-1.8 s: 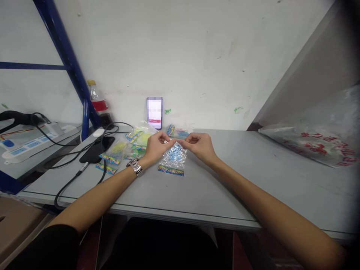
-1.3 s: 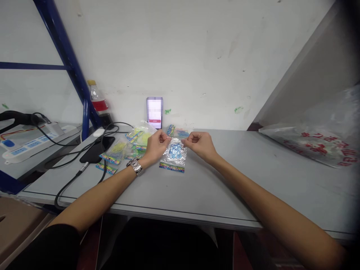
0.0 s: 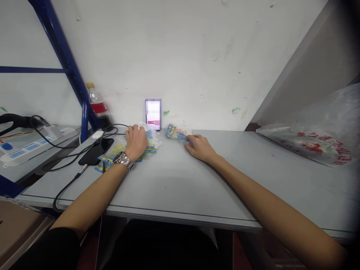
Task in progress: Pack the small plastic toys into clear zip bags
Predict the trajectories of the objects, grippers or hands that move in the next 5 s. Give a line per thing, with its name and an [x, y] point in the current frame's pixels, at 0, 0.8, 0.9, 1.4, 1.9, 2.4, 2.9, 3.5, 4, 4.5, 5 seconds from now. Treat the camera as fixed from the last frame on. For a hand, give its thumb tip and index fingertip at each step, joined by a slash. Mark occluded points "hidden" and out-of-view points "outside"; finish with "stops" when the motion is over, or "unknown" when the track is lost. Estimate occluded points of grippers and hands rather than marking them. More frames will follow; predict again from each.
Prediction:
clear bag with colorful header: [179, 136] [179, 143] [179, 148] [180, 154] [182, 156] [184, 159] [185, 159] stops
blue sticky hand toy: [182, 137] [183, 144] [183, 147] [178, 152] [178, 154] [181, 157] [183, 157] stops
left hand: [142, 135]/[145, 133] [153, 144]/[155, 144] [153, 145]/[155, 143] [168, 144]/[170, 140] [176, 147]/[174, 150] [175, 145]/[178, 138] [175, 145]/[174, 148] [176, 147]/[176, 152] [176, 145]/[176, 151] [176, 143]/[175, 148] [176, 148]/[171, 149]
right hand: [186, 144]/[185, 139] [195, 149]/[183, 146] [196, 149]/[183, 149] [191, 145]/[182, 150] [179, 146]/[179, 138] [176, 147]/[175, 149] [178, 146]/[178, 150] [179, 148]/[183, 152] [178, 149]/[186, 153] [178, 149]/[186, 152] [178, 145]/[185, 150]

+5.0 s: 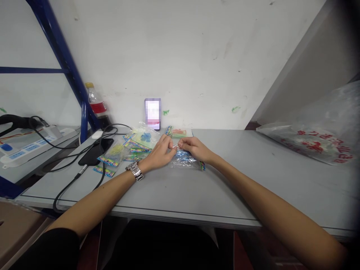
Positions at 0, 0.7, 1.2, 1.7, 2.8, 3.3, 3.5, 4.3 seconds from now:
clear bag with colorful header: [188, 158] [189, 157] [192, 151] [189, 152] [195, 151] [207, 150] [209, 149] [217, 149]
blue sticky hand toy: [184, 155] [185, 153] [190, 148] [187, 149] [179, 147] [174, 144] [177, 147] [179, 153]
left hand: [176, 148]/[171, 149] [171, 149]/[175, 154] [172, 150]/[172, 151] [168, 148]/[172, 148] [174, 142]/[170, 145] [169, 140]/[168, 143] [175, 150]/[179, 150] [179, 154]/[174, 159]
right hand: [179, 144]/[185, 150] [181, 142]/[186, 148] [190, 137]/[195, 142] [186, 137]/[192, 142] [189, 135]/[195, 146] [197, 143]/[205, 145] [203, 138]/[207, 143] [182, 141]/[187, 149]

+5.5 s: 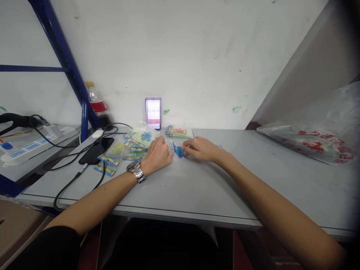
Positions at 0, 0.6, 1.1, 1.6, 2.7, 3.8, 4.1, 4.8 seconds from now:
blue sticky hand toy: [179, 151] [179, 152] [182, 150] [187, 139] [192, 136] [181, 145] stops
small clear plastic film: [175, 150] [178, 152] [182, 153] [183, 152] [182, 152] hidden hidden hidden
left hand: [168, 151]/[166, 153] [170, 155]/[173, 158] [171, 156]/[177, 158] [172, 157]/[179, 159] [175, 154]/[180, 153] [180, 149]/[177, 152] [179, 150]/[177, 152] [180, 147]/[179, 152]
right hand: [181, 148]/[189, 157] [184, 159]/[185, 159] [189, 146]/[188, 149] [197, 127]/[198, 130] [195, 121]/[197, 125] [193, 133]/[197, 117] [195, 129]/[209, 100] [193, 134]/[196, 118]

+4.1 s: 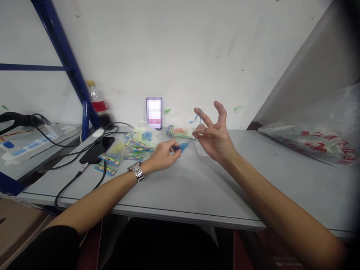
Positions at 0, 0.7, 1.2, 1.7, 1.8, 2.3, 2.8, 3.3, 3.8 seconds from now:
right hand: [197, 129]/[212, 100] [195, 134]/[198, 118] [199, 128]/[194, 127] [202, 126]/[200, 126] [203, 120]/[203, 128] [202, 120]/[193, 132] [204, 131]/[196, 123] [197, 131]/[192, 127] [193, 125]/[191, 126]

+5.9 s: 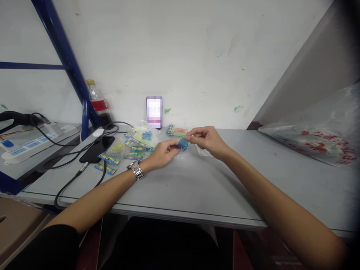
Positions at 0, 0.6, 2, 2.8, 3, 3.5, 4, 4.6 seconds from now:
small clear plastic film: hidden hidden hidden [183, 153] [183, 153] [183, 153] [184, 151] [176, 154]
left hand: [180, 149]/[183, 151] [180, 148]/[183, 148] [177, 144]/[173, 153] [176, 144]/[181, 155] [175, 143]/[176, 152] [179, 155]/[177, 160] [169, 153]/[180, 155] [175, 158]/[176, 155]
right hand: [184, 138]/[187, 141] [185, 133]/[189, 137] [187, 132]/[190, 136] [187, 132]/[190, 136] [187, 132]/[190, 137] [189, 133]/[191, 138] stops

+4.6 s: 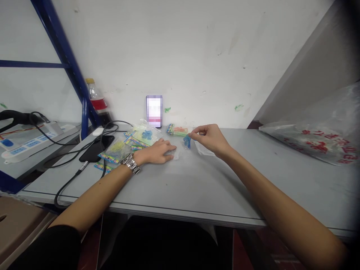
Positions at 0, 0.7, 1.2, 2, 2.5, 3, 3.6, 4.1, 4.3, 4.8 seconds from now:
blue sticky hand toy: [187, 140] [176, 146] [179, 151] [181, 152] stops
small clear plastic film: [175, 153] [177, 153] [177, 153] [177, 153] [185, 152] [185, 150] [185, 151] stops
left hand: [174, 157]/[176, 154] [180, 160]/[176, 136] [180, 160]/[176, 135] [180, 159]/[183, 143] [180, 159]/[185, 151] [180, 159]/[185, 153] stops
right hand: [189, 135]/[191, 139] [177, 141]/[180, 145] [187, 149]/[191, 151] [189, 150]/[194, 152] [199, 141]/[199, 143] [203, 144]/[201, 145] [194, 137]/[189, 140] [193, 136]/[186, 139] [191, 134]/[188, 139] [204, 135]/[197, 133]

